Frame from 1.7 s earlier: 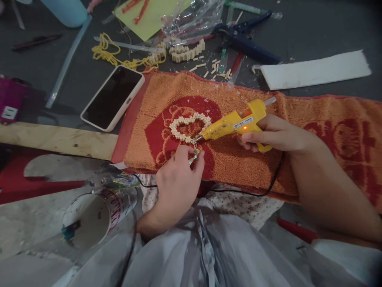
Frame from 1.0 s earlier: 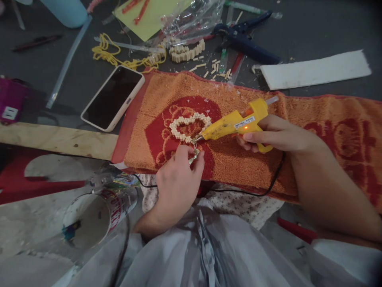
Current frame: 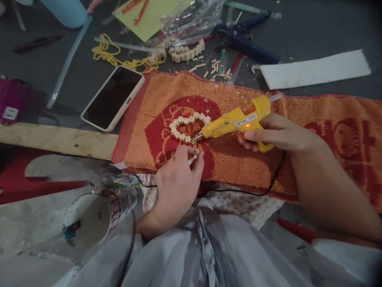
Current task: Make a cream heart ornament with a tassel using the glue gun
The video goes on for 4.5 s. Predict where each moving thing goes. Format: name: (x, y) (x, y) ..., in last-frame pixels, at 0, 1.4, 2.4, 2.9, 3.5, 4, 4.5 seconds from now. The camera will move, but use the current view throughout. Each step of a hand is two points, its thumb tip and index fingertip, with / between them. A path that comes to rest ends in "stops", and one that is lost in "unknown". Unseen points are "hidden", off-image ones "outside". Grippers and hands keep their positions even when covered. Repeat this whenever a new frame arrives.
yellow hot glue gun: (245, 120) (238, 125) (246, 125) (245, 137) (245, 138) (244, 137) (247, 134)
right hand: (241, 138)/(244, 145) (235, 141)/(242, 148) (240, 145)/(248, 150) (237, 153)/(243, 156) (238, 155)/(238, 159) (236, 155)/(242, 159) (239, 153)/(238, 156)

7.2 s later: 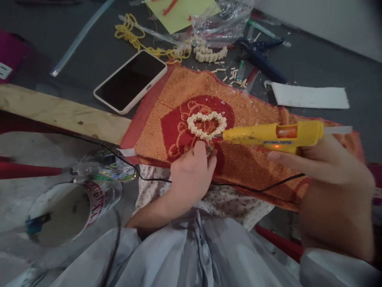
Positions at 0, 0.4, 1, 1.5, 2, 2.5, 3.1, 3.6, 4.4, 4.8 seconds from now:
yellow hot glue gun: (278, 136) (271, 133) (262, 131) (267, 138) (344, 127) (265, 122) (273, 123) (273, 123) (281, 115) (327, 91)

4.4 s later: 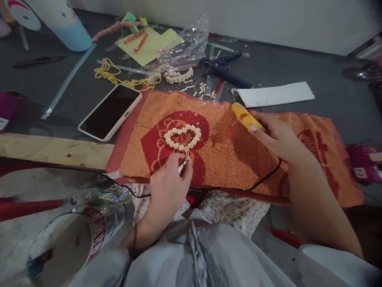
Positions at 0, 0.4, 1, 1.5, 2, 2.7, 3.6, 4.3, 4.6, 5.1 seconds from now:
yellow hot glue gun: (247, 119) (273, 95) (237, 117) (230, 136) (226, 138) (225, 138) (228, 136) (224, 137) stops
right hand: (248, 130)/(246, 123) (269, 108)/(257, 112) (235, 127)/(233, 136) (229, 147)/(230, 155) (226, 148)/(226, 156) (228, 148)/(228, 157) (231, 147)/(227, 155) (226, 149)/(223, 156) stops

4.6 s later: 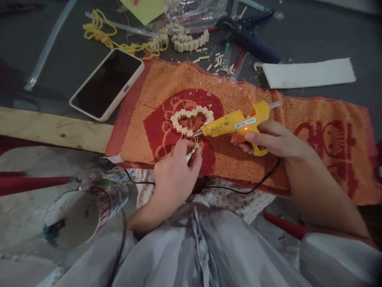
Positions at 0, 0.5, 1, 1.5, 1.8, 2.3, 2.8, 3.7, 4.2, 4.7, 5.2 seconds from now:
yellow hot glue gun: (244, 122) (246, 122) (256, 115) (249, 123) (253, 121) (280, 119) (327, 99) (281, 99) (284, 102) stops
right hand: (245, 137)/(237, 145) (247, 137)/(238, 146) (256, 131)/(245, 139) (250, 138)/(247, 147) (254, 137)/(243, 142) (274, 142)/(262, 140) (290, 129)/(290, 113) (289, 110)/(302, 99) (223, 108)/(226, 118) (212, 134)/(215, 133) (211, 146)/(217, 147)

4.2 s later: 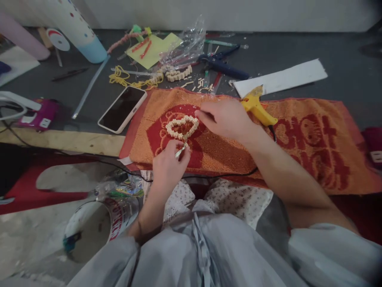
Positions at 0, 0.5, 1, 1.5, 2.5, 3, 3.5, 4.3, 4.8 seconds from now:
small cream tassel with metal fitting: (180, 151) (179, 153) (180, 153) (182, 151) (183, 149) (185, 146) stops
left hand: (186, 148)/(182, 145) (184, 149)/(182, 147) (184, 149)/(182, 146) (186, 150)/(182, 144) (183, 151)/(183, 143) (185, 151)/(187, 150) stops
right hand: (199, 114)/(206, 122) (197, 135)/(201, 135) (197, 144)/(204, 145) (196, 144)/(204, 146) (197, 145)/(204, 145) (195, 143)/(200, 145) stops

